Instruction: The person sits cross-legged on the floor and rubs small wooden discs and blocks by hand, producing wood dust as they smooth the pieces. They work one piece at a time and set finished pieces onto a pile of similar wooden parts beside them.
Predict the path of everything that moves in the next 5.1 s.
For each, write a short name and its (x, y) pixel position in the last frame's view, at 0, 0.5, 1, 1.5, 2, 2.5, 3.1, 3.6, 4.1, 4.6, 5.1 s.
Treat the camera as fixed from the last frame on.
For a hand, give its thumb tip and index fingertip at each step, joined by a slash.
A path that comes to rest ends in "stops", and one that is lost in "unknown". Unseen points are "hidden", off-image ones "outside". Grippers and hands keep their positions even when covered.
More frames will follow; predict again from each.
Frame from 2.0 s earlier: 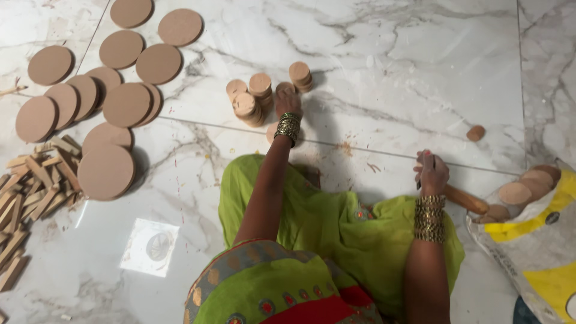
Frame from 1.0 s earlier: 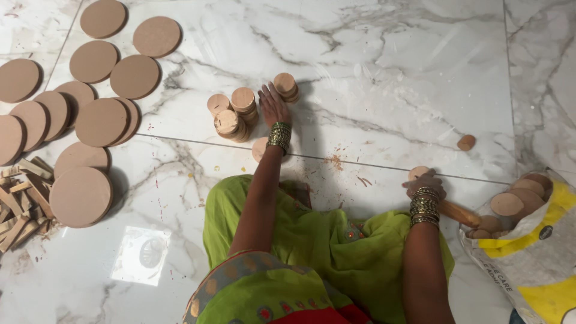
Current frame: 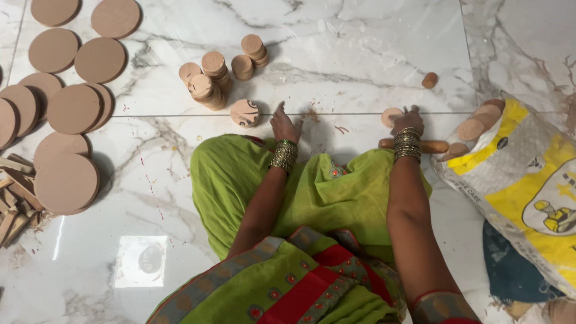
small wooden disc: (392, 117) (369, 110) (310, 128) (318, 131) (320, 134) (317, 134) hidden hidden (313, 130) (317, 122) (310, 121)
left hand: (304, 120)/(280, 96) (324, 120)/(314, 107) (302, 104)/(319, 111) (304, 104)/(319, 110) (309, 106)/(322, 112) (308, 107)/(321, 118) (308, 105)/(321, 112) (311, 104)/(318, 111) (319, 105)/(317, 109) (303, 104)/(325, 113) (299, 99)/(318, 102)
right hand: (387, 115)/(413, 108) (357, 111)/(370, 95) (331, 102)/(325, 102) (319, 91)/(307, 105) (318, 101)/(307, 113) (314, 105)/(312, 112) (306, 109)/(313, 94) (303, 116)/(304, 101) (320, 102)/(305, 100) (316, 122)/(317, 109) (307, 130)/(315, 101)

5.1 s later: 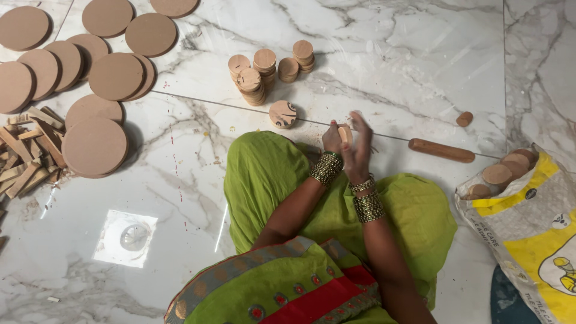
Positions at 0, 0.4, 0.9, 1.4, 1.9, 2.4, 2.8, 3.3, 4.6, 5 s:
small wooden disc: (345, 135) (347, 138) (349, 142) (349, 142) (348, 137) (345, 150) (344, 147) (344, 143) hidden (342, 142)
left hand: (333, 111)/(350, 118) (337, 113)/(349, 126) (335, 113)/(343, 108) (342, 113)/(348, 103) (329, 118)/(348, 124) (340, 117)/(343, 119) (347, 128)/(334, 113) (338, 112)/(352, 119) (336, 117)/(354, 117) (349, 119)/(343, 126)
right hand: (340, 143)/(352, 116) (342, 123)/(334, 117) (345, 122)/(334, 113) (353, 126)/(344, 115) (350, 136)/(354, 116) (340, 125)/(329, 120) (316, 149)/(315, 129) (339, 116)/(328, 115) (331, 131)/(325, 125) (342, 113)/(328, 115)

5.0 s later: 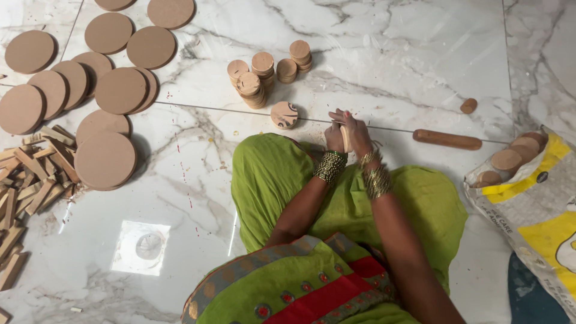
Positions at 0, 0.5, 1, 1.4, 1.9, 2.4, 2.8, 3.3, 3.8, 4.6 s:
small wooden disc: (346, 138) (349, 135) (356, 126) (344, 129) (349, 132) (354, 135) (359, 138) (359, 139) (363, 144) (355, 135)
dark sandpaper piece: hidden hidden (369, 127) (355, 130) hidden hidden hidden hidden hidden hidden
left hand: (351, 115)/(345, 122) (336, 106)/(351, 112) (333, 100)/(352, 108) (330, 106)/(352, 112) (358, 108)/(354, 119) (356, 117)/(362, 120) (368, 124)/(370, 130) (349, 114)/(363, 124) (353, 118)/(366, 125) (342, 109)/(355, 121)
right hand: (343, 109)/(329, 112) (356, 101)/(333, 111) (360, 129)/(365, 116) (349, 125)/(352, 116) (346, 115)/(341, 113) (353, 102)/(336, 111) (359, 105)/(340, 117) (345, 112)/(334, 125) (354, 112)/(342, 121) (366, 120)/(354, 116)

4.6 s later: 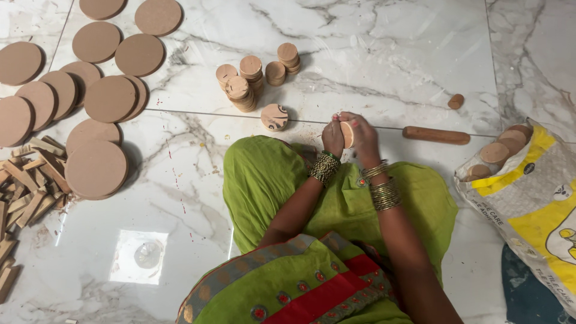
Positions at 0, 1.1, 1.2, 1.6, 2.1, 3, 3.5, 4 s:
right hand: (356, 119)/(345, 115) (350, 122)/(353, 111) (350, 125)/(349, 116) (345, 124)/(339, 116) (334, 121)/(328, 120) (326, 132)/(324, 131) (332, 134)/(326, 129) (329, 127)/(324, 122)

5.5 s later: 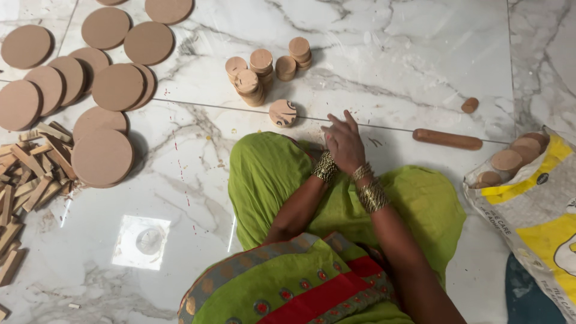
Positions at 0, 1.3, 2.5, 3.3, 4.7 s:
small wooden disc: hidden (345, 134) (347, 131) (359, 120) hidden
dark sandpaper piece: hidden (359, 156) (369, 153) (370, 140) (389, 150)
left hand: (352, 112)/(357, 115) (333, 107)/(351, 117) (338, 102)/(357, 107) (369, 127)/(365, 105) (298, 69)/(275, 42)
right hand: (327, 135)/(322, 129) (353, 131)/(355, 118) (368, 121)/(365, 114) (355, 141)/(370, 113) (377, 149)/(386, 130)

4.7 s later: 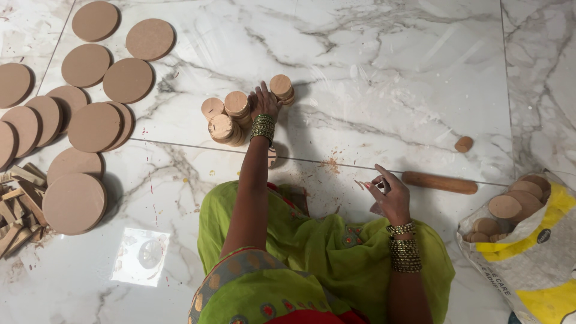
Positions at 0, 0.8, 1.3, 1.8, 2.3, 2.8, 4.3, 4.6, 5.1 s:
dark sandpaper piece: (380, 186) (410, 207) (449, 237) (442, 231) (441, 225) (448, 215) hidden hidden hidden
pale wooden disc: hidden hidden hidden hidden hidden (433, 180) hidden (339, 182) hidden
bunch of small wooden discs: hidden hidden hidden hidden (472, 201) (465, 184) stops
left hand: (287, 99)/(262, 73) (414, 182)/(434, 166) (536, 209)/(544, 197) (511, 210)/(525, 198) (456, 207)/(472, 192) (429, 163)/(433, 159) (356, 149)/(348, 149) (328, 154)/(338, 159) (335, 157)/(332, 160)
right hand: (367, 185)/(377, 165) (440, 200)/(443, 192) (483, 244)/(489, 232) (484, 235)/(485, 223) (479, 225)/(482, 214) (484, 210)/(487, 200) (331, 170)/(332, 150) (336, 152)/(321, 154) (325, 162)/(320, 160)

